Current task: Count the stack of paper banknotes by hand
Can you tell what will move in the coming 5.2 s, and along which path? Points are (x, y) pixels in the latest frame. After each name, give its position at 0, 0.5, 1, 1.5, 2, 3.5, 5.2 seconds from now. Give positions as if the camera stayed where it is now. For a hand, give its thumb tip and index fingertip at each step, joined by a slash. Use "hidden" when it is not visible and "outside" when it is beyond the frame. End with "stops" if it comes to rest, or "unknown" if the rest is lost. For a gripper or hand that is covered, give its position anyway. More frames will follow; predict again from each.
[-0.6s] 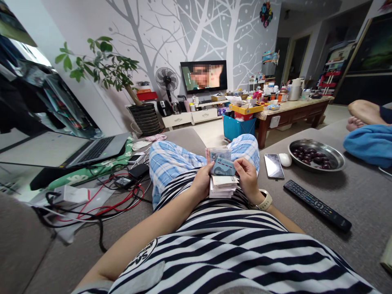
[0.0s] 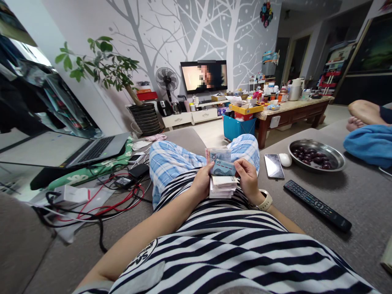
right hand: (235, 162)/(234, 170) (234, 164)/(233, 176) (228, 166)/(236, 173) (233, 161)/(236, 171) stops

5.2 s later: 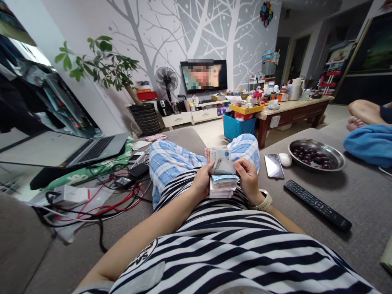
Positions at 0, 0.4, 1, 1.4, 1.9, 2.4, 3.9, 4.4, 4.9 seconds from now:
left hand: (215, 162)/(221, 159) (218, 163)/(221, 159) (216, 162)/(222, 160) (216, 162)/(222, 160) (220, 164)/(219, 168) (220, 167)/(221, 165) (218, 162)/(222, 160) stops
right hand: (236, 162)/(235, 170) (235, 162)/(233, 168) (235, 164)/(234, 170) (234, 164)/(231, 176) (233, 161)/(237, 170) (233, 161)/(236, 170) (234, 162)/(234, 169) (235, 163)/(235, 173) (229, 166)/(234, 172)

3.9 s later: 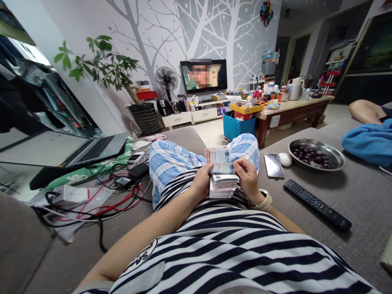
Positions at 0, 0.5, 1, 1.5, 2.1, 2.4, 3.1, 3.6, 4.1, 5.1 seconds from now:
left hand: (218, 162)/(222, 160) (217, 162)/(221, 160) (217, 162)/(222, 161) (220, 167)/(220, 168) (217, 161)/(221, 161) (217, 162)/(221, 160) (217, 163)/(220, 161) (218, 163)/(220, 161) (216, 161)/(220, 160) (217, 160)/(219, 163)
right hand: (234, 162)/(234, 169) (235, 163)/(234, 173) (228, 166)/(234, 172) (233, 161)/(237, 170) (234, 162)/(234, 167) (233, 162)/(234, 167) (234, 162)/(233, 167) (235, 162)/(234, 168) (235, 162)/(234, 171) (260, 274)/(244, 267)

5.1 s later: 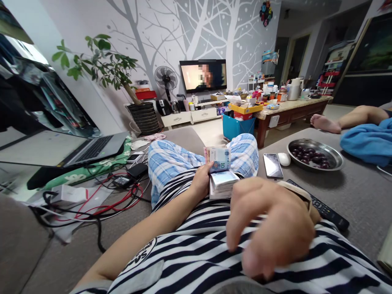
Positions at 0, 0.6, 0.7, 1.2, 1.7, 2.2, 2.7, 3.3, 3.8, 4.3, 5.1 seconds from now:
right hand: (258, 273)/(242, 265) (206, 292)/(208, 289) outside (249, 161)/(259, 175) (230, 164)/(238, 174) (234, 163)/(238, 174) (234, 166)/(232, 169) (233, 168)/(231, 172) (232, 168)/(232, 174) (231, 170)/(232, 182) (233, 165)/(238, 176)

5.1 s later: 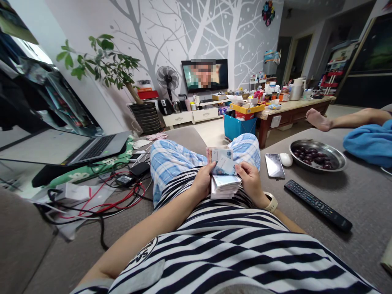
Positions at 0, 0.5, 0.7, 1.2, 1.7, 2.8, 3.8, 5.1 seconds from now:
right hand: (235, 165)/(240, 176) (235, 167)/(235, 169) (235, 167)/(234, 168) (236, 166)/(234, 168) (236, 166)/(234, 169) (236, 167)/(234, 173) (236, 164)/(239, 173) (236, 165)/(236, 170)

